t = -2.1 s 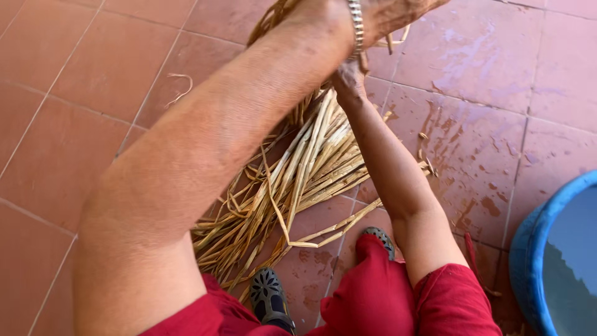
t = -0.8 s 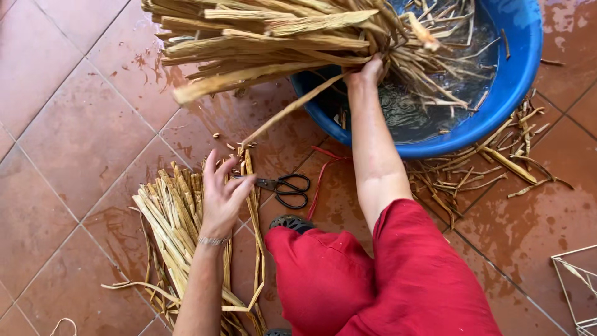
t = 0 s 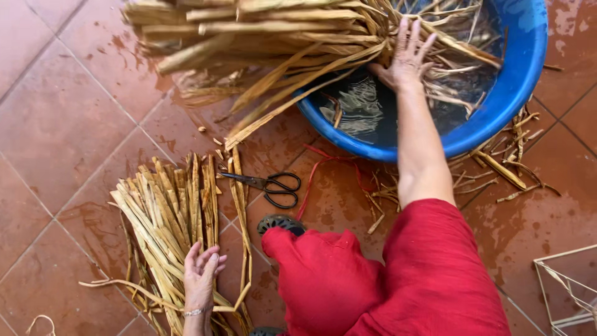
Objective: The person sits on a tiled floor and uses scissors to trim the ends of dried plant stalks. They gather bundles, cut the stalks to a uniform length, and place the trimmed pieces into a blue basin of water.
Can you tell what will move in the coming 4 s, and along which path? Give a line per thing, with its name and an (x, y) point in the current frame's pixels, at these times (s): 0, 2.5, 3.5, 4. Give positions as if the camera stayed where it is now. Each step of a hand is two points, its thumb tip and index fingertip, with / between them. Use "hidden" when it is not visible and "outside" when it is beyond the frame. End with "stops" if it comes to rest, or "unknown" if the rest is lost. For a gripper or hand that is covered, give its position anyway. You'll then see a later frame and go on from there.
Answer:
tied bundle of dried stalks: (317, 45) (342, 158) stops
black metal scissors: (264, 185) (264, 185) (273, 184) (282, 184)
dried plant stalk: hidden hidden (250, 204) (259, 186)
left hand: (212, 255)/(198, 243) (197, 242)/(194, 240) (258, 231)/(247, 228) (262, 199)/(260, 196)

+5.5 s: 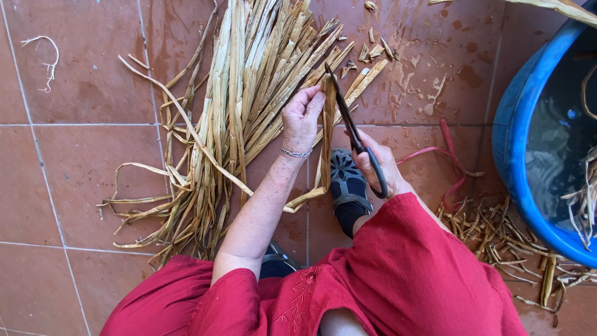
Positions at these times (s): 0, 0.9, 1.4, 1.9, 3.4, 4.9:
black metal scissors: (354, 133) (350, 138) (350, 139) (356, 142) (377, 140) (384, 134)
dried plant stalk: (327, 126) (330, 127) (335, 130) (340, 138) (320, 95) hidden
left hand: (322, 94)/(325, 87) (322, 100)/(323, 91) (319, 100)/(324, 95) (330, 108)/(333, 105) (328, 68)/(329, 59) (295, 108)/(290, 105)
right hand: (355, 155)/(353, 126) (344, 165)/(358, 126) (344, 167)/(358, 131) (349, 163)/(358, 132) (376, 148)/(375, 144) (381, 150)/(380, 134)

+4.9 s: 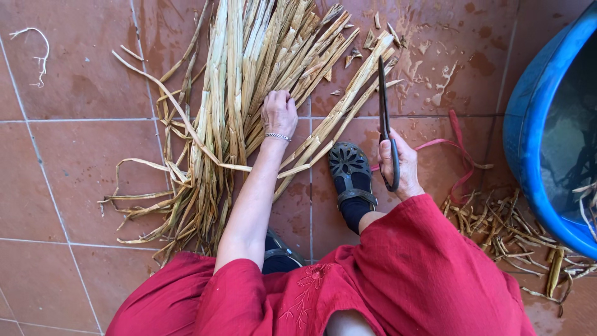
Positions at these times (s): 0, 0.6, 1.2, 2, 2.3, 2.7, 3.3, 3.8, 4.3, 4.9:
black metal scissors: (385, 126) (361, 127) (385, 91) (355, 129) (341, 135) (335, 140) (339, 138) (349, 132) (355, 127) (369, 127)
dried plant stalk: (297, 93) (315, 105) (335, 124) (309, 99) (311, 96) (306, 100) (318, 104) (323, 105) (330, 110) hidden
left hand: (294, 101)/(289, 98) (305, 110)/(311, 118) (332, 131)/(328, 124) (310, 108)/(306, 110) (317, 105)/(306, 104) (309, 106)/(306, 95) (317, 111)/(318, 105) (323, 115)/(321, 108) (329, 116)/(328, 110) (309, 108)/(304, 101)
right hand: (382, 142)/(381, 125) (364, 138)/(355, 125) (348, 121)/(365, 96) (347, 141)/(353, 117) (338, 158)/(348, 129) (337, 162)/(344, 134) (336, 161)/(343, 140) (348, 149)/(350, 123) (354, 138)/(351, 128) (369, 137)/(360, 132)

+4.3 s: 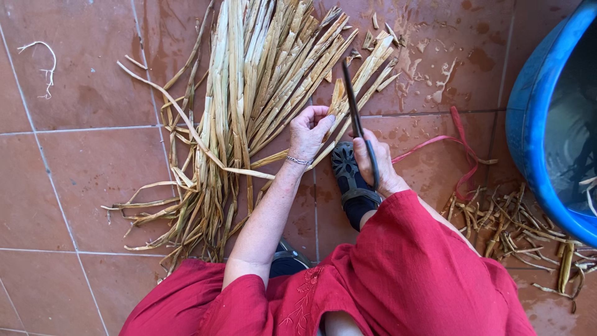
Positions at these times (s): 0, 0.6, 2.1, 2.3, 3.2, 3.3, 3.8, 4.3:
black metal scissors: (358, 126) (373, 127) (395, 83) (393, 83) (360, 130) (371, 127) (385, 131) (366, 124)
dried plant stalk: hidden (306, 92) (349, 124) (350, 123) (340, 107) (343, 108) hidden hidden
dried plant stalk: hidden hidden hidden hidden hidden hidden (309, 94) (328, 103)
left hand: (332, 116)/(330, 110) (311, 108)/(306, 101) (348, 131)/(345, 124) (352, 127)/(348, 123) (341, 107)/(337, 101) (346, 109)/(343, 103) (306, 104)/(302, 98) (318, 118)/(318, 116)
right hand: (357, 138)/(354, 128) (372, 137)/(363, 131) (359, 117)/(378, 84) (357, 117)/(376, 86) (361, 145)/(355, 132) (371, 139)/(360, 133) (384, 139)/(373, 135) (370, 135)/(362, 121)

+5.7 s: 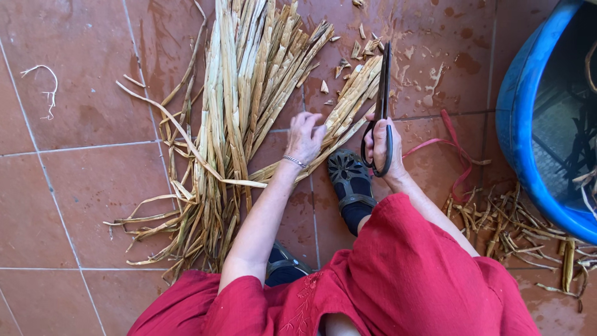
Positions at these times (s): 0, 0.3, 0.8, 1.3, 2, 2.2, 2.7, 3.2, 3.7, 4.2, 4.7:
black metal scissors: (382, 112) (374, 124) (362, 120) (369, 110) (383, 109) (375, 114) (369, 112) (373, 106) (373, 103) (390, 113) (361, 117)
dried plant stalk: hidden (292, 89) (317, 93) (326, 122) hidden hidden hidden hidden hidden hidden hidden
dried plant stalk: hidden hidden hidden hidden hidden (290, 84) (319, 79) (334, 101) (336, 111) hidden hidden
dried plant stalk: hidden hidden hidden hidden hidden hidden hidden hidden hidden (303, 87) (321, 91)
left hand: (319, 126)/(318, 118) (296, 103)/(289, 95) (305, 120)/(302, 119) (312, 136)/(309, 134) (294, 108)/(289, 102) (287, 102)/(286, 98) (295, 105)/(293, 101) (312, 131)/(315, 122) (317, 137)/(319, 128) (293, 106)/(289, 101) (302, 113)/(299, 112)
right hand: (381, 123)/(368, 121) (376, 132)/(363, 130) (370, 126)/(354, 122) (373, 118)/(360, 116) (383, 117)/(369, 120) (376, 120)/(364, 123) (370, 121)/(359, 119) (375, 113)/(362, 108) (372, 108)/(363, 110) (385, 123)/(377, 118) (369, 119)/(353, 125)

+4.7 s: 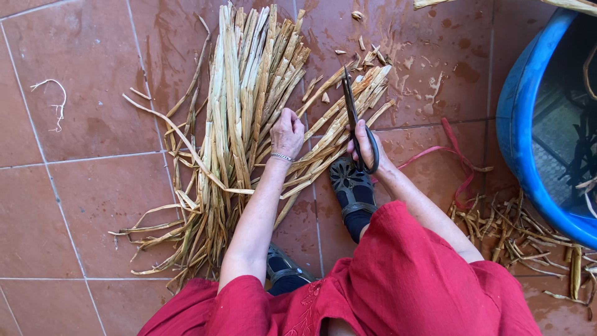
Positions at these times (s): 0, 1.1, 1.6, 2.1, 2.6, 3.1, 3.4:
black metal scissors: (354, 121) (362, 110) (379, 110) (355, 125) (367, 105) (383, 104) (373, 112)
dried plant stalk: (314, 97) (323, 114) (329, 114) hidden hidden hidden hidden
dried plant stalk: hidden hidden hidden (310, 92) (319, 115) hidden hidden
left hand: (296, 119)/(294, 118) (311, 130)/(313, 125) (314, 131)/(313, 127) (298, 113)/(296, 111) (301, 131)/(301, 128) (294, 120)/(290, 114) (275, 90)/(265, 85)
right hand: (362, 122)/(347, 129) (369, 116)/(352, 115) (378, 112)/(364, 117) (364, 126)/(348, 131) (372, 109)/(357, 115) (384, 106)/(369, 112) (373, 121)/(364, 119)

